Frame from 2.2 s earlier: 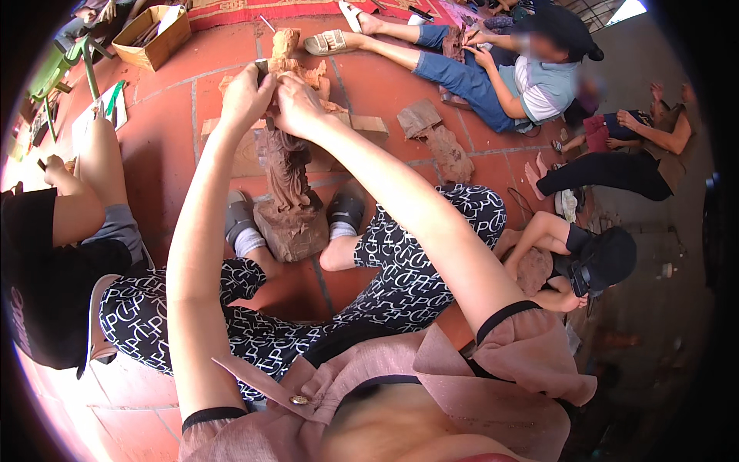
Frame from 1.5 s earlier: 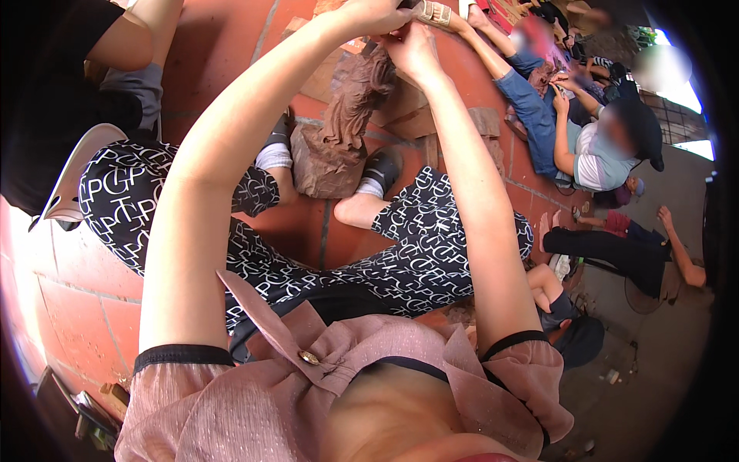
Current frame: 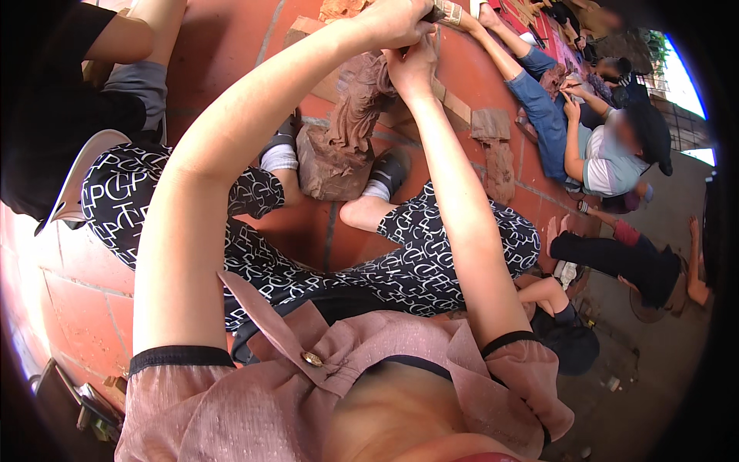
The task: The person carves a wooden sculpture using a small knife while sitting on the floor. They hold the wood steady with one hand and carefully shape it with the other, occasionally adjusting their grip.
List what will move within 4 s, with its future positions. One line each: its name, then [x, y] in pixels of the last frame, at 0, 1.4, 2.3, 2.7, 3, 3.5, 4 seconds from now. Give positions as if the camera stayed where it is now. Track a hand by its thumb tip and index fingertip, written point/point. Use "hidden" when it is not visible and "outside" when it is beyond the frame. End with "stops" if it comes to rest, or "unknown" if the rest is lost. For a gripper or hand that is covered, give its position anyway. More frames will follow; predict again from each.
flat metal carving knife: [416, 30] [385, 16] [379, 24] [375, 26] [373, 24] [394, 22] [472, 80]
left hand: [431, 24]/[419, 20] outside outside outside outside outside [373, 63]/[342, 50]
right hand: [383, 42]/[401, 26] [370, 38]/[378, 25] [371, 34]/[375, 26] [368, 34]/[373, 23] [367, 37]/[373, 27] [399, 14]/[399, 5] [455, 72]/[457, 76]

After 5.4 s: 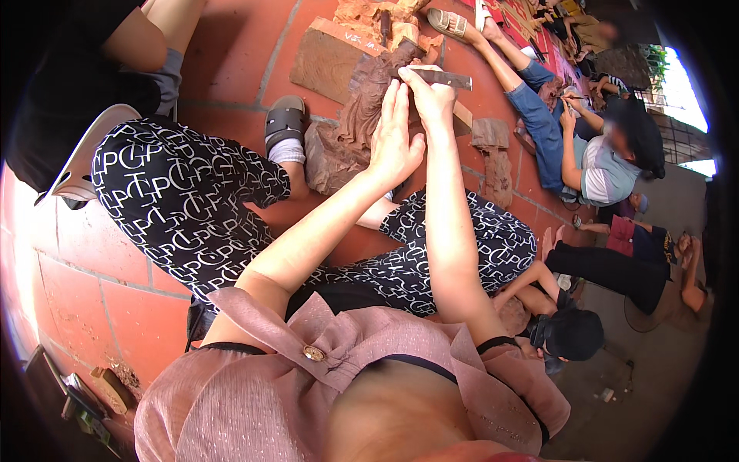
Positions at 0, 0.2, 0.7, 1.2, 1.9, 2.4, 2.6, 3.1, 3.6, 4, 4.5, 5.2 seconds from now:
flat metal carving knife: [434, 77] [434, 76] [434, 76] [431, 71] [428, 48] [421, 45] [421, 47] [420, 47] [445, 46] [438, 81] [432, 82] [428, 84]
left hand: [414, 133]/[400, 84] [419, 133]/[403, 82] [422, 134]/[405, 83] [423, 131]/[408, 77] [433, 126]/[403, 66] [431, 123]/[403, 65] [431, 126]/[405, 67] [430, 125]/[405, 67] [406, 130]/[399, 95] [417, 146]/[409, 99] [417, 139]/[406, 87] [419, 145]/[417, 104]
right hand: [403, 70]/[409, 72] [403, 72]/[407, 70] [403, 73]/[408, 71] [402, 72]/[407, 71] [398, 63]/[413, 47] [395, 59]/[411, 61] [395, 61]/[411, 65] [394, 60]/[409, 63] [415, 47]/[419, 51] [406, 72]/[411, 70] [403, 77]/[402, 80] [407, 77]/[408, 72]

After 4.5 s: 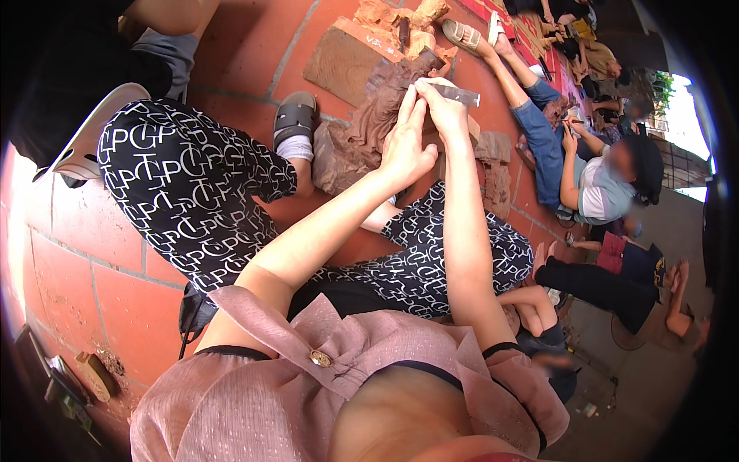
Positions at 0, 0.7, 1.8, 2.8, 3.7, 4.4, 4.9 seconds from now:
flat metal carving knife: [446, 92] [441, 94] [443, 76] [518, 117] [487, 84] [467, 92] [476, 88]
left hand: [427, 147]/[420, 95] [427, 153]/[429, 112] [430, 182]/[432, 166] [406, 152]/[390, 100] [498, 93]/[502, 90] [482, 96]/[482, 90] [488, 94]/[488, 86]
right hand: [418, 85]/[417, 87] [421, 85]/[423, 80] [414, 86]/[420, 87] [497, 115]/[495, 110] [453, 86]/[450, 80] [438, 91]/[434, 87] [447, 94]/[448, 86]

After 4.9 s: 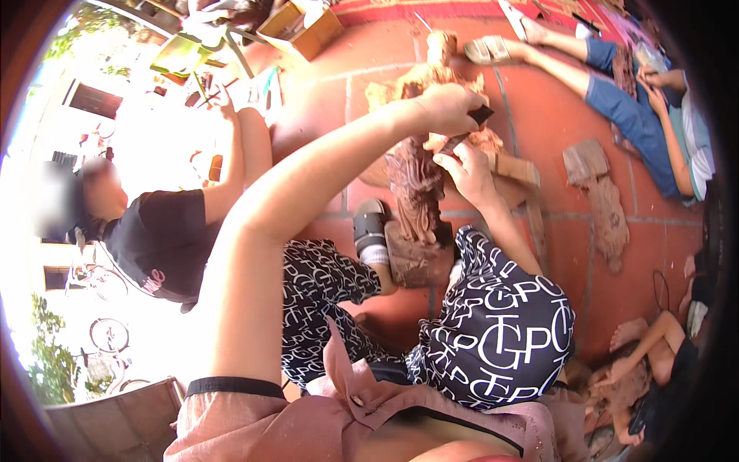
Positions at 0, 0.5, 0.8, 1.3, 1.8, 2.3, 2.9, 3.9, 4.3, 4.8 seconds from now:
flat metal carving knife: [464, 131] [467, 130] [468, 127] [461, 120] [462, 124] [463, 132] [465, 130] [466, 134] [475, 148] [474, 152]
left hand: [475, 130]/[476, 119] [480, 126]/[480, 118] [477, 122]/[472, 118] [472, 123]/[457, 117] [474, 126]/[460, 119] [476, 129]/[467, 121] [489, 128]/[477, 118] [479, 131]/[466, 119] [487, 140]/[479, 119] [492, 147]/[482, 132]
right hand: [439, 157]/[440, 147] [442, 153]/[444, 146] [443, 155]/[446, 148] [438, 152]/[442, 142] [439, 155]/[441, 146] [438, 156]/[442, 148] [441, 155]/[445, 146] [440, 160]/[446, 153] [444, 169]/[452, 176] [447, 168]/[450, 161]

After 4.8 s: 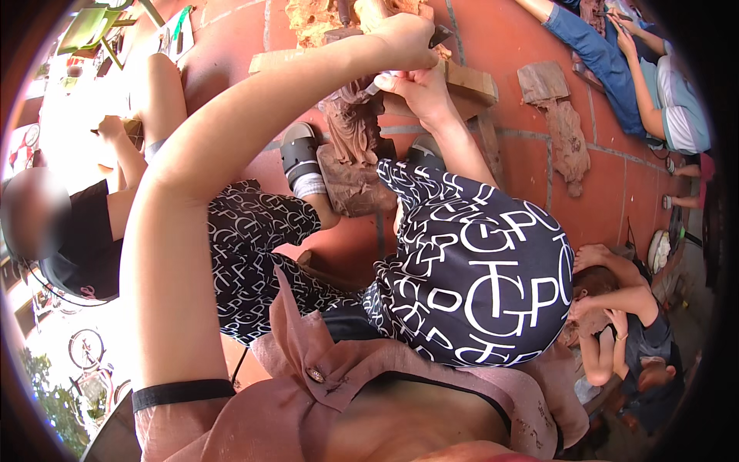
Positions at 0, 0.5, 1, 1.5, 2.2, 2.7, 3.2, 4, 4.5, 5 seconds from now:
flat metal carving knife: [412, 60] [414, 56] [405, 53] [414, 56] [404, 48] [381, 42] [375, 45] [392, 45] [381, 49] [377, 41]
left hand: [434, 55]/[422, 41] [435, 44]/[425, 25] [422, 45]/[411, 33] [430, 48]/[422, 30] [423, 35]/[413, 18] [386, 25]/[385, 14] [373, 19]/outside [404, 34]/[394, 24] [391, 15]/[387, 3] [402, 15]/outside
right hand: [379, 78]/[382, 70] [385, 71]/[380, 68] [374, 74]/[383, 76] [378, 76]/[380, 68] [370, 74]/[380, 76] [366, 74]/[380, 72] [367, 73]/[380, 69] [362, 81]/[368, 69] [357, 77]/[363, 60] [361, 65]/[366, 52]

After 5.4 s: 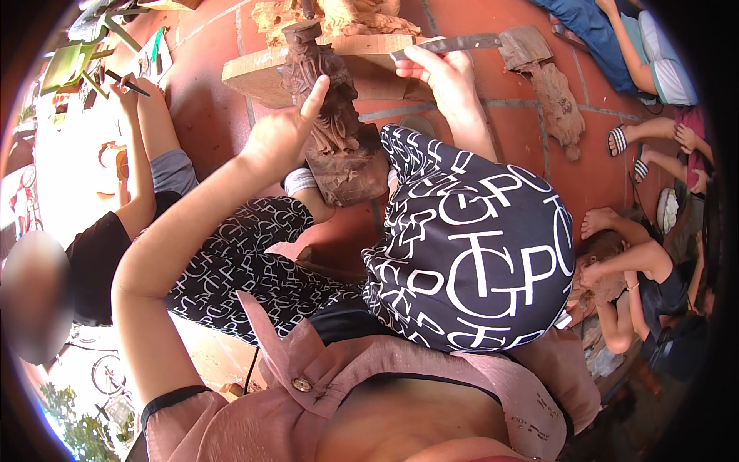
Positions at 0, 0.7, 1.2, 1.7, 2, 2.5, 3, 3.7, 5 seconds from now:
flat metal carving knife: [448, 45] [357, 43] [357, 35] [349, 35] [346, 34] [351, 40] [356, 37] [346, 38] [335, 39]
left hand: [307, 129]/[322, 88] [386, 21]/[371, 16] [381, 13]/[367, 11] [371, 10]/[357, 14] [368, 10]/[354, 12] [368, 10]/[354, 16] [379, 11]/[362, 13] [364, 7]/[353, 12] outside/[332, 9]
right hand: [410, 46]/[405, 46] [331, 67]/[343, 60] [332, 56]/[348, 53] [331, 61]/[345, 56] [331, 62]/[343, 54] [330, 67]/[340, 59] [333, 62]/[342, 54] [331, 63]/[339, 55] [324, 64]/[337, 54]

